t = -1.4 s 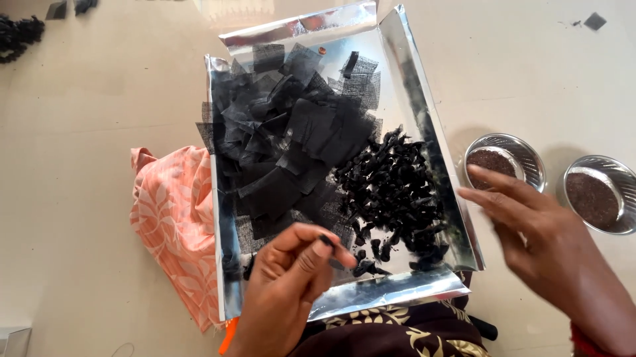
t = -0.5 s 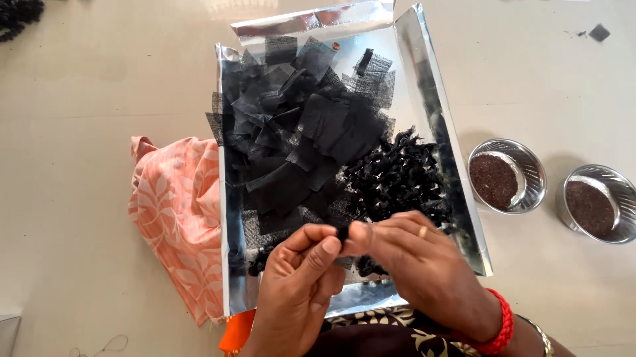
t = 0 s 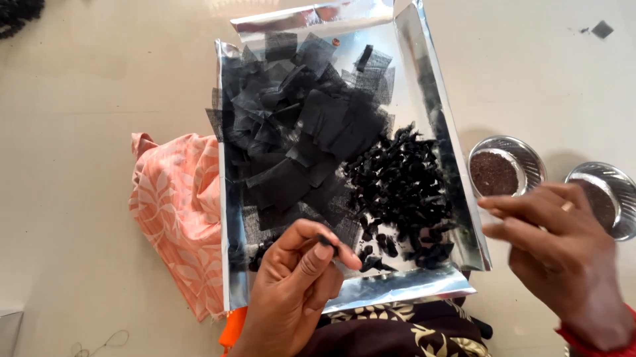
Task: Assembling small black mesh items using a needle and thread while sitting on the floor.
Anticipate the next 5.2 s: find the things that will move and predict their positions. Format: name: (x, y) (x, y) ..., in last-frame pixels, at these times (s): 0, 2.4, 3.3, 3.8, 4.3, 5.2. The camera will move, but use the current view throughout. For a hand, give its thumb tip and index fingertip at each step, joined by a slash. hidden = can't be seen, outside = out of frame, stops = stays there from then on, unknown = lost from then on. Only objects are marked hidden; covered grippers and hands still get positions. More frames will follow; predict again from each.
small black mesh bundle: (327, 242) (345, 256) (360, 241) (365, 250) (368, 257) (369, 246)
thin black sewing thread: hidden (464, 161) (372, 244) (404, 237) (382, 261) hidden
left hand: (319, 248)/(326, 245) (354, 266)/(352, 265) (361, 249)/(365, 245) (371, 261)/(367, 257) (368, 269)/(364, 262) (374, 254)/(376, 251)
right hand: (505, 229)/(495, 228) (472, 166)/(466, 163) (399, 274)/(383, 244) (416, 238)/(403, 239) (394, 264)/(386, 268) (417, 299)/(413, 304)

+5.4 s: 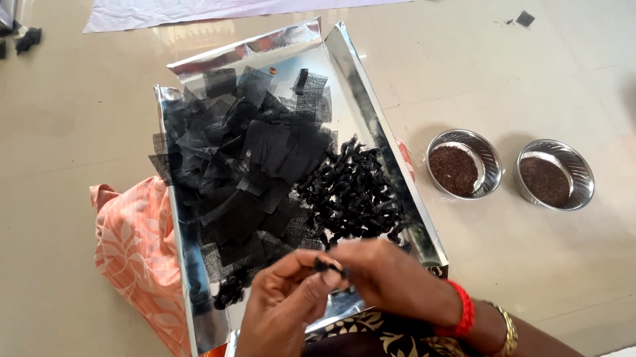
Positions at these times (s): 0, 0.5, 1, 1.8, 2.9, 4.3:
small black mesh bundle: (327, 267) (309, 257) (300, 248) (323, 269) (310, 253) (326, 296)
left hand: (324, 272)/(330, 269) (315, 261)/(318, 265) (310, 257)/(311, 254) (327, 271)/(336, 268) (305, 259)/(317, 254) (339, 308)/(347, 305)
right hand: (353, 274)/(326, 267) (375, 267)/(371, 277) (343, 265)/(313, 243) (427, 226)/(404, 203) (346, 272)/(319, 262) (353, 258)/(354, 249)

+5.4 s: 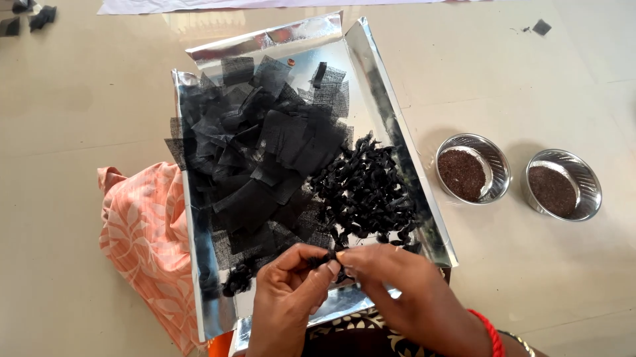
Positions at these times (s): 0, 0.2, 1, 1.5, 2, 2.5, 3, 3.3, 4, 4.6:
small black mesh bundle: (323, 260) (325, 261) (327, 261) (340, 268) (330, 257) (328, 248) (313, 247) (341, 260) (324, 256) (309, 256)
left hand: (331, 263)/(334, 263) (330, 264)/(332, 262) (338, 267)/(338, 264) (338, 272)/(343, 269) (331, 267)/(331, 266) (324, 254)/(328, 250) (309, 250)/(320, 248) (337, 260)/(347, 262) (336, 263)/(337, 261) (315, 261)/(327, 255)
right hand: (359, 274)/(346, 252) (352, 276)/(336, 248) (386, 233)/(367, 221) (366, 292)/(350, 283) (383, 270)/(385, 285) (356, 265)/(327, 227) (472, 223)/(455, 232) (466, 237)/(441, 213) (353, 267)/(327, 227) (434, 224)/(413, 223)

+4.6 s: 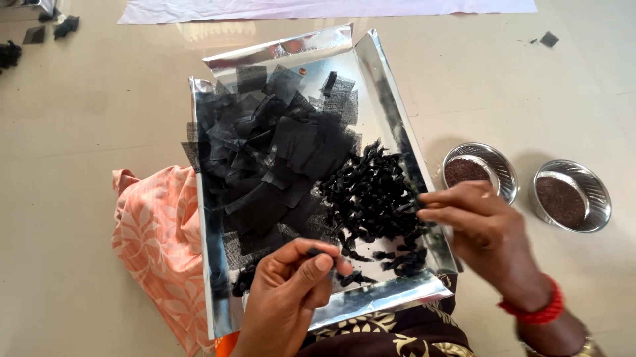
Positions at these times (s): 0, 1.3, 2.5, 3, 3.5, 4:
small black mesh bundle: (317, 253) (337, 271) (328, 253) (325, 275) (350, 322) (346, 294)
left hand: (323, 257)/(334, 252) (327, 270)/(355, 264) (322, 259)/(328, 256) (331, 281)/(333, 273) (364, 331)/(368, 333) (365, 306)/(368, 306)
right hand: (441, 222)/(420, 221) (376, 274)/(356, 259) (364, 270)/(341, 255) (489, 254)/(471, 246) (451, 248)/(430, 225) (380, 262)/(377, 255)

